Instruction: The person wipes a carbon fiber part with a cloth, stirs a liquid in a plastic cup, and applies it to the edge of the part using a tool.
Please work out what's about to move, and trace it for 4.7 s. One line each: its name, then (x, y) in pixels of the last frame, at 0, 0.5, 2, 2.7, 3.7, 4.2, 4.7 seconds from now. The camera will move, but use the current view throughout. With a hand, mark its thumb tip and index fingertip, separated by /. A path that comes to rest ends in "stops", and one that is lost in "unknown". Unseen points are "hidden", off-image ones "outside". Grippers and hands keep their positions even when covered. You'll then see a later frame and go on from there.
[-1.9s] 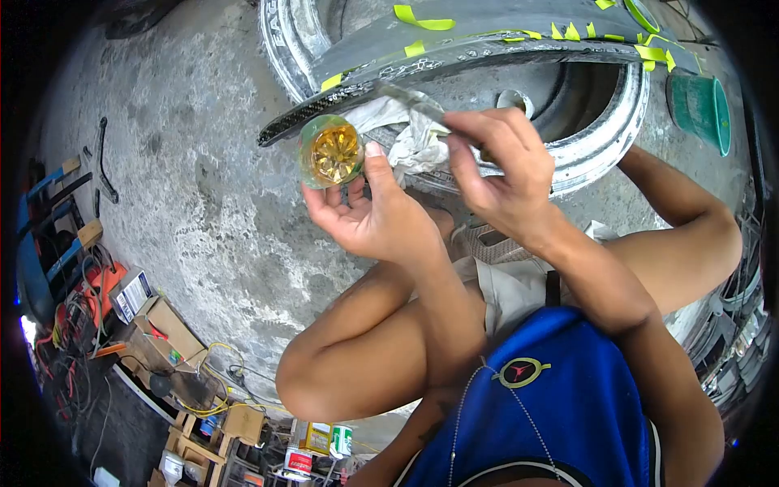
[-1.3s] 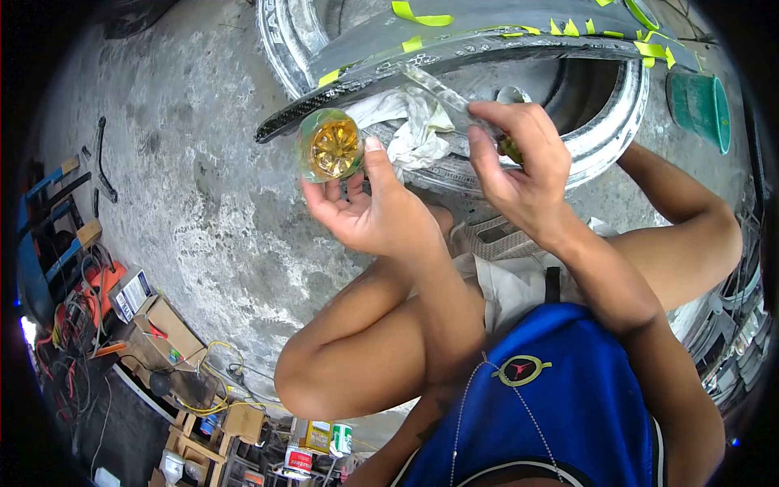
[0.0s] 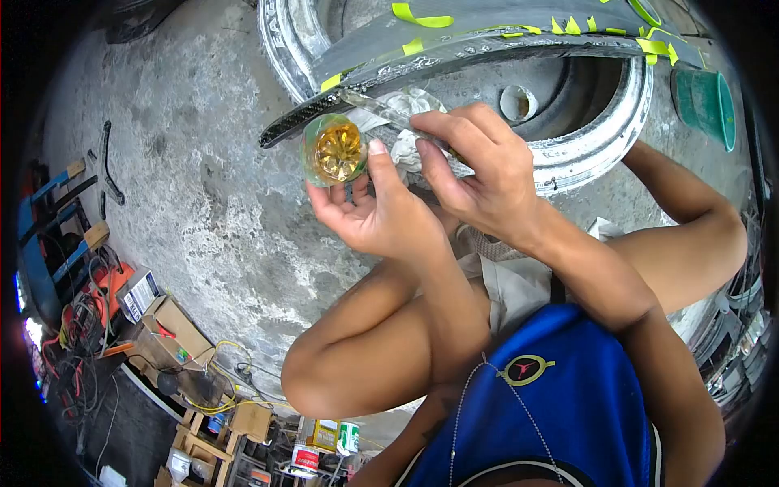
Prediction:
metal spatula with yellow-green taped handle: (404, 124) (422, 120) (467, 110) (520, 99) (486, 102) (504, 103) (499, 103)
right hand: (430, 144)/(420, 121) (450, 139)/(437, 116) (483, 135)/(483, 110) (528, 121)/(532, 97) (498, 128)/(500, 105) (515, 127)/(518, 104) (513, 128)/(514, 105)

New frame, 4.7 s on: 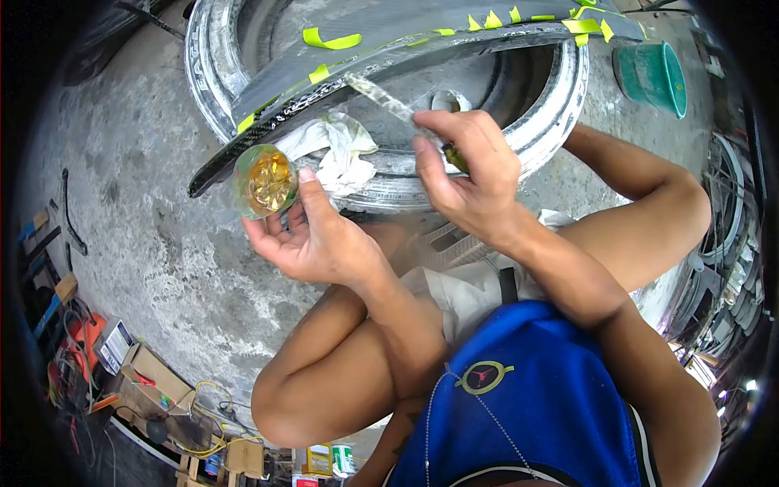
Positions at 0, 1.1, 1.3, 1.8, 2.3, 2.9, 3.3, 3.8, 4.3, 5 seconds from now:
green plastic cup: (264, 180) (365, 140) (371, 134) (342, 126) (309, 142) (292, 154) (292, 156) (295, 154) (295, 155) (278, 167)
metal spatula with yellow-green taped handle: (407, 117) (419, 152) (432, 151) (482, 100) (461, 97) (419, 110) (405, 112) (442, 101) (492, 89) (362, 126)
left hand: (306, 166)/(248, 196) (365, 150)/(313, 137) (379, 146)/(330, 128) (377, 141)/(301, 138) (353, 146)/(285, 157) (339, 151)/(272, 167) (334, 153)/(271, 168) (340, 151)/(276, 168) (340, 151)/(275, 166) (319, 157)/(261, 183)
right hand: (426, 139)/(421, 117) (457, 180)/(436, 154) (469, 170)/(446, 152) (487, 123)/(485, 106) (471, 116)/(472, 97) (433, 133)/(432, 111) (419, 135)/(416, 112) (457, 127)/(458, 104) (495, 110)/(501, 91) (384, 146)/(376, 123)

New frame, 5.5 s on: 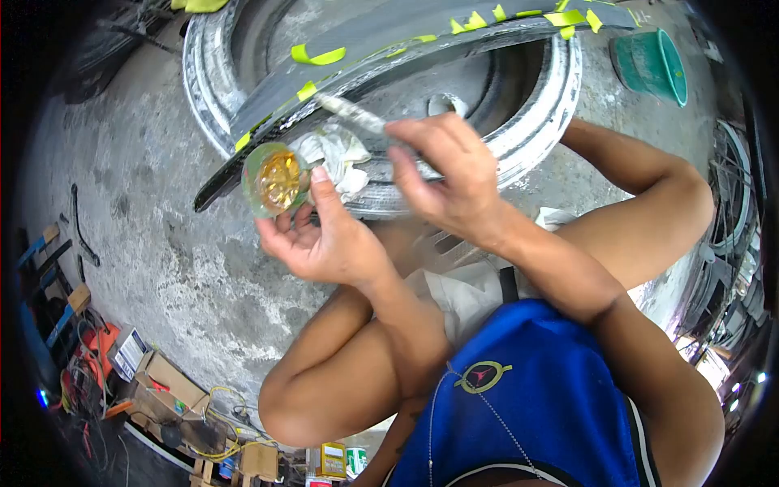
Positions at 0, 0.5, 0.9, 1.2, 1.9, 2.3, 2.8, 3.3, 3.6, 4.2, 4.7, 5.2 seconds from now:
green plastic cup: (275, 179) (275, 179) (278, 178) (277, 179) (281, 176) (288, 171) (297, 167) (300, 166) (305, 162) (307, 159) (309, 158) (313, 156)
metal spatula with yellow-green taped handle: (377, 125) (457, 97) (465, 96) (460, 99) (486, 88) (499, 91) (509, 88) (505, 89) (472, 100) (458, 103) (451, 105) (523, 86)
left hand: (316, 168)/(264, 192) (318, 165)/(263, 195) (321, 164)/(265, 191) (320, 165)/(265, 193) (323, 163)/(269, 189) (330, 159)/(274, 183) (339, 158)/(278, 181) (342, 157)/(282, 180) (346, 154)/(285, 176) (350, 154)/(289, 169) (351, 156)/(289, 170) (356, 153)/(292, 166)
right hand: (398, 149)/(392, 128) (468, 121)/(469, 99) (473, 118)/(478, 97) (470, 121)/(474, 100) (490, 111)/(499, 91) (498, 109)/(509, 91) (508, 108)/(519, 89) (508, 103)/(516, 86) (481, 118)/(490, 98) (470, 122)/(476, 101) (462, 128)/(466, 107) (526, 103)/(535, 87)

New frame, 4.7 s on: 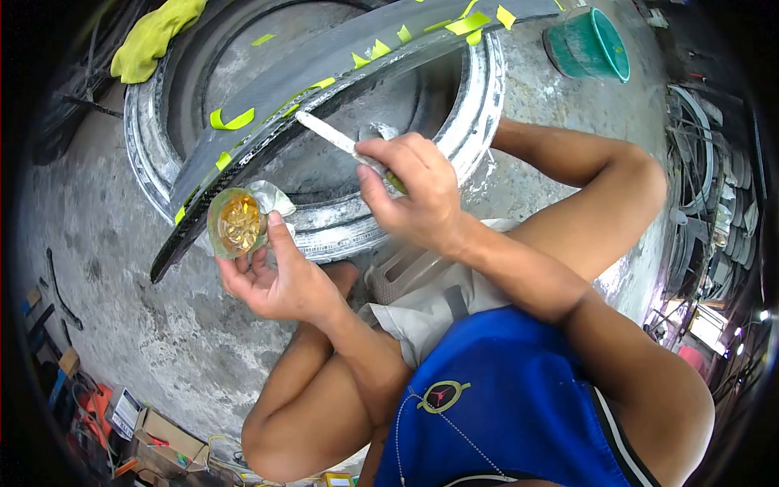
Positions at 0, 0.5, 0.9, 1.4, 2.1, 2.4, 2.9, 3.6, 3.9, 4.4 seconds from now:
green plastic cup: (237, 222) (241, 220) (302, 191) (453, 185) (323, 166) (306, 163) (293, 166) (296, 167) (352, 165) (425, 171)
metal spatula with yellow-green taped handle: (352, 149) (424, 110) (459, 119) (561, 183) (405, 125) (384, 103) (358, 89) (353, 98) (450, 123) (475, 163)
left hand: (273, 213)/(223, 234) (277, 210)/(225, 231) (331, 197)/(263, 194) (445, 205)/(427, 163) (331, 191)/(284, 160) (327, 186)/(266, 168) (318, 185)/(257, 176) (322, 186)/(259, 175) (361, 190)/(310, 160) (413, 191)/(389, 149)
right hand: (368, 167)/(364, 148) (431, 126)/(437, 108) (469, 138)/(470, 118) (587, 186)/(580, 175) (425, 125)/(419, 117) (396, 102)/(392, 99) (361, 96)/(354, 85) (376, 106)/(358, 90) (480, 132)/(462, 113) (492, 170)/(481, 151)

